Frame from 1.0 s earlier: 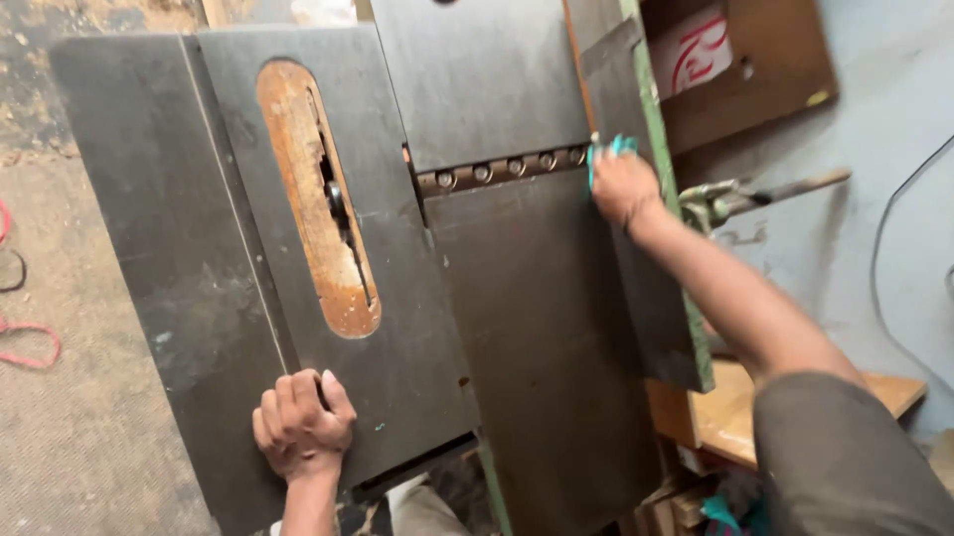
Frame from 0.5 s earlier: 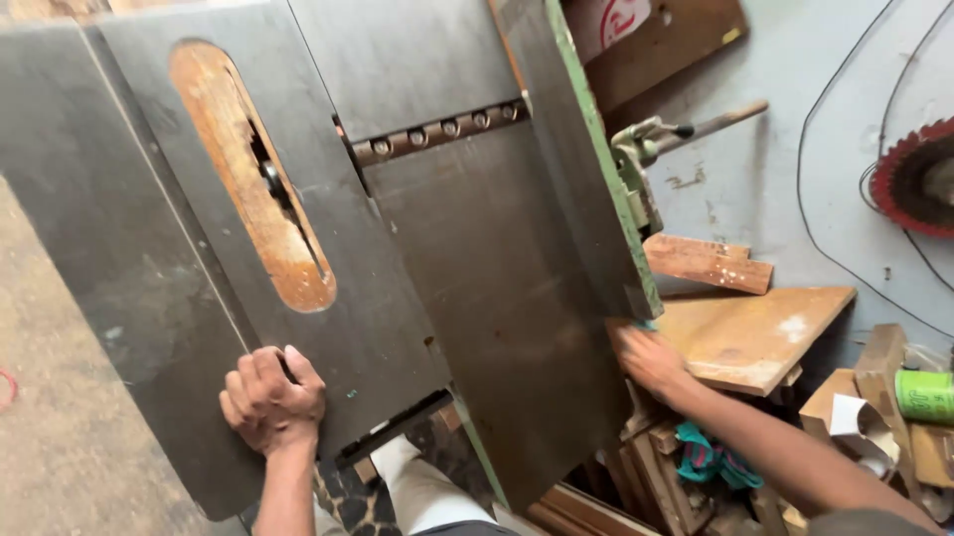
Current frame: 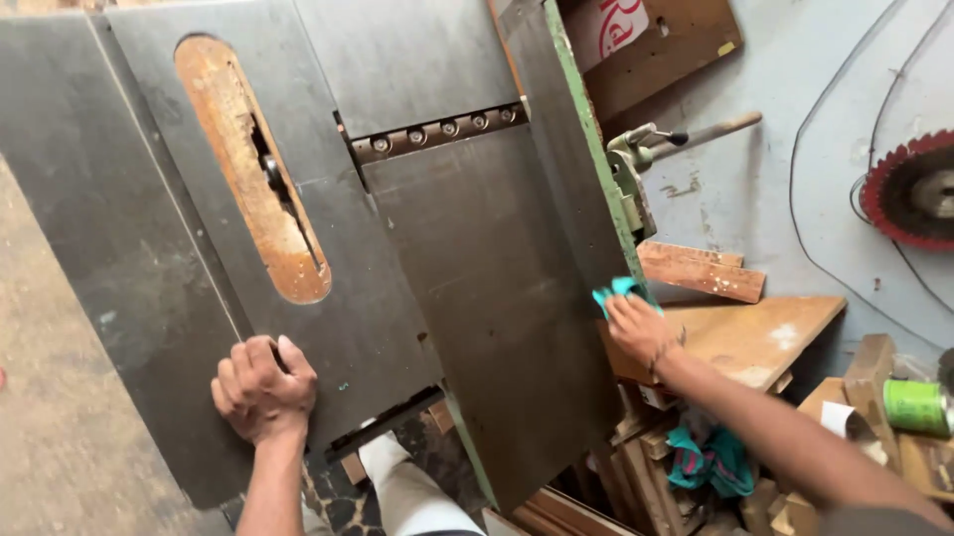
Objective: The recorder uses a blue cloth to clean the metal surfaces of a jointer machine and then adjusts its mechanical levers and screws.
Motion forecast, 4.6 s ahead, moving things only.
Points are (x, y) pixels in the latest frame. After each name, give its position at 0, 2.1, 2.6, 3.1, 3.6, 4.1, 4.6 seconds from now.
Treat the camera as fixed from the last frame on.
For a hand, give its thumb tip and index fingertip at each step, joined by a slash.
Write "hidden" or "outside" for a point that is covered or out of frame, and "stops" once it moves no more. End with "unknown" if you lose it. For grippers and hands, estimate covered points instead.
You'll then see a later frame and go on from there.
turquoise wiping cloth: (619, 293) outside outside (512, 63) (451, 78) (308, 116) (355, 11)
right hand: (616, 321)/(617, 310) outside (489, 17)/(492, 14) (526, 82)/(513, 73) (462, 103)/(460, 103) (318, 109)/(301, 105) (361, 8)/(357, 7)

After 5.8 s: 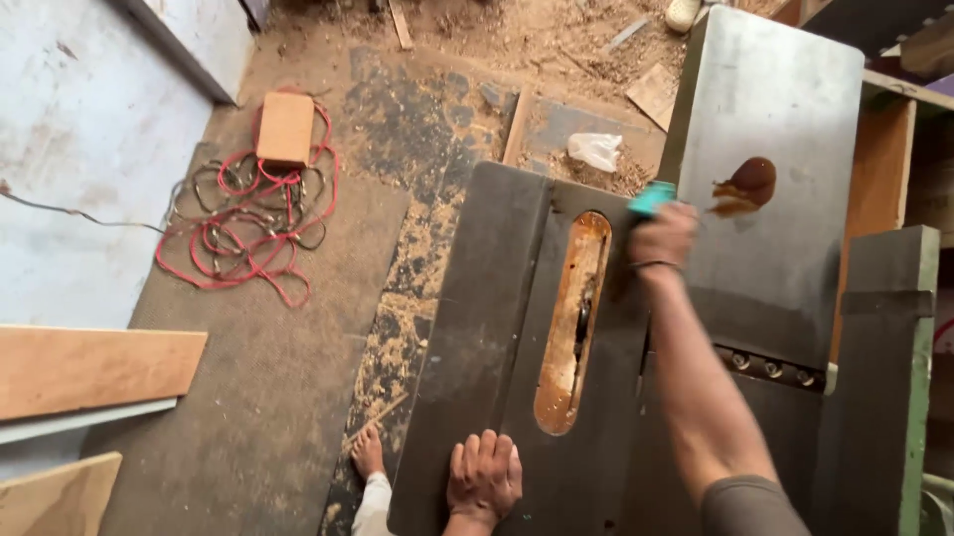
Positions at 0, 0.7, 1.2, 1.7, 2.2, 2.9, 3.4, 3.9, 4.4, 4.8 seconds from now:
turquoise wiping cloth: (651, 201) (545, 250) (474, 351) (475, 303) (470, 250) (480, 272) (484, 304) (479, 322) (453, 392) outside
left hand: (512, 449)/(502, 449) (464, 461)/(458, 447) (424, 413)/(442, 433) (421, 406)/(437, 418) (421, 411)/(437, 432) (422, 421)/(430, 426) (429, 391)/(436, 404) outside outside outside
right hand: (654, 216)/(646, 219) (563, 280)/(552, 262) (478, 366)/(470, 357) (489, 323)/(471, 310) (500, 244)/(485, 222) (504, 273)/(482, 250) (497, 337)/(480, 305) (496, 344)/(472, 318) (473, 418)/(446, 387) outside

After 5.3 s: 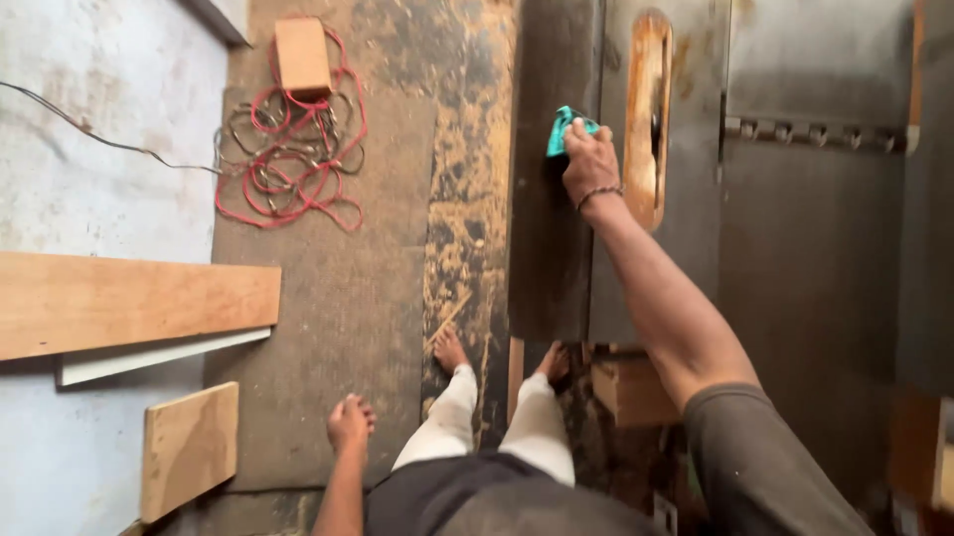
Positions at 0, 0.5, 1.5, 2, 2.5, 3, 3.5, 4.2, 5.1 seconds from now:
turquoise wiping cloth: (568, 131) (514, 331) (581, 126) (629, 205) (650, 205) (673, 124) (680, 232) (646, 293) (743, 111)
left hand: (353, 401)/(365, 405) (352, 401)/(359, 405) (341, 401)/(348, 408) (343, 397)/(351, 405) (335, 406)/(339, 414) (331, 386)/(337, 393) (319, 348)/(324, 358) (337, 250)/(350, 257) unknown
right hand: (583, 169)/(569, 141) (521, 353)/(510, 330) (587, 154)/(578, 125) (637, 225)/(625, 199) (659, 231)/(650, 195) (677, 150)/(667, 123) (677, 252)/(676, 230) (632, 319)/(642, 293) (722, 120)/(725, 118)

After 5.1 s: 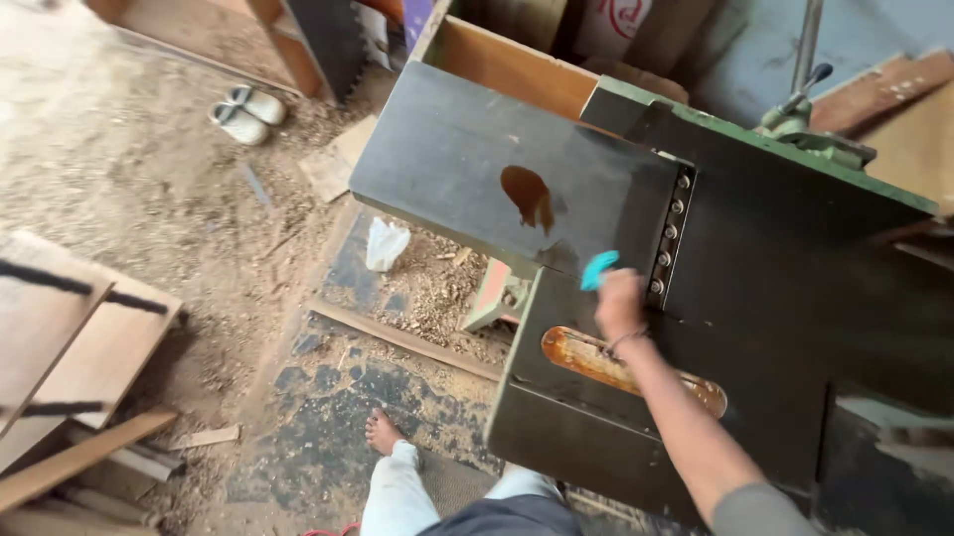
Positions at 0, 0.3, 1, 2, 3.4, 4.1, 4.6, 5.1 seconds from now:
turquoise wiping cloth: (599, 270) (523, 254) (578, 209) (633, 188) (560, 197) (542, 132) (582, 160) (421, 85)
right hand: (603, 290)/(599, 284) (543, 270)/(542, 264) (577, 218)/(576, 218) (624, 201)/(634, 183) (549, 213)/(550, 205) (526, 147)/(530, 142) (575, 174)/(586, 159) (417, 99)/(421, 90)

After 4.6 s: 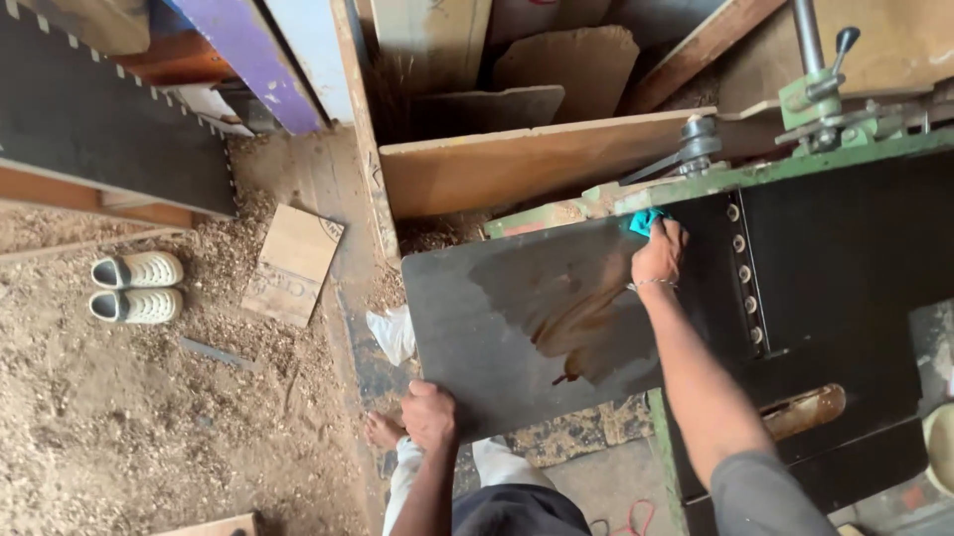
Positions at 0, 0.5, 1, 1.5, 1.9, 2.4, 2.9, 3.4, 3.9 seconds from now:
turquoise wiping cloth: (645, 222) (439, 255) (569, 241) (486, 433) (417, 310) (493, 337) (698, 290) (548, 395) (506, 432)
left hand: (417, 382)/(425, 391) (429, 381)/(435, 389) (442, 373)/(449, 382) (374, 504)/(375, 505) outside outside outside (326, 529)/(330, 524) (336, 517)/(336, 514)
right hand: (650, 241)/(649, 219) (448, 273)/(443, 259) (565, 267)/(559, 254) (497, 436)/(479, 420) (424, 322)/(424, 322) (501, 350)/(497, 349) (687, 312)/(688, 302) (527, 400)/(517, 390) (525, 439)/(518, 427)

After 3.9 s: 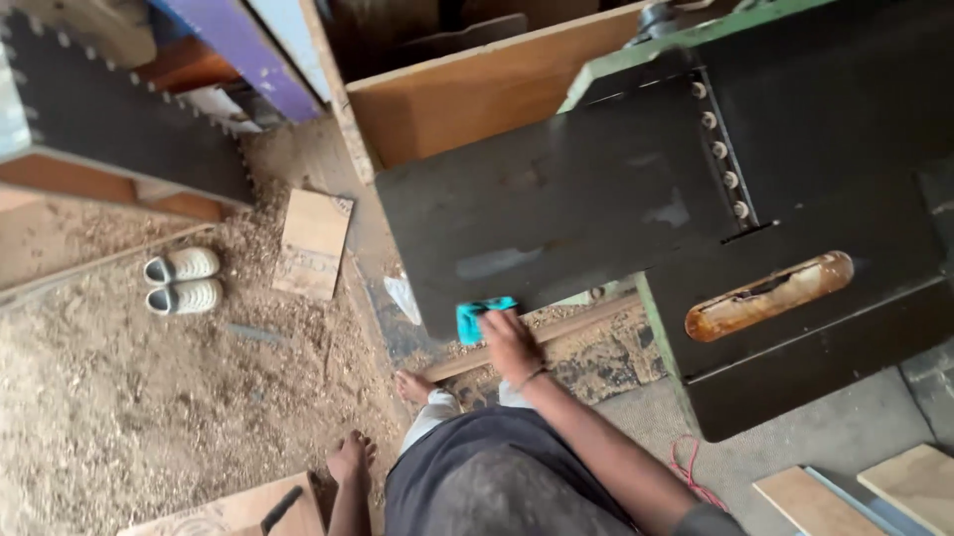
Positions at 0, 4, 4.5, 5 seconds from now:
turquoise wiping cloth: (480, 317) (662, 83) (635, 91) (705, 214)
right hand: (500, 323)/(491, 312) (671, 100)/(672, 93) (650, 95)/(645, 86) (708, 231)/(702, 219)

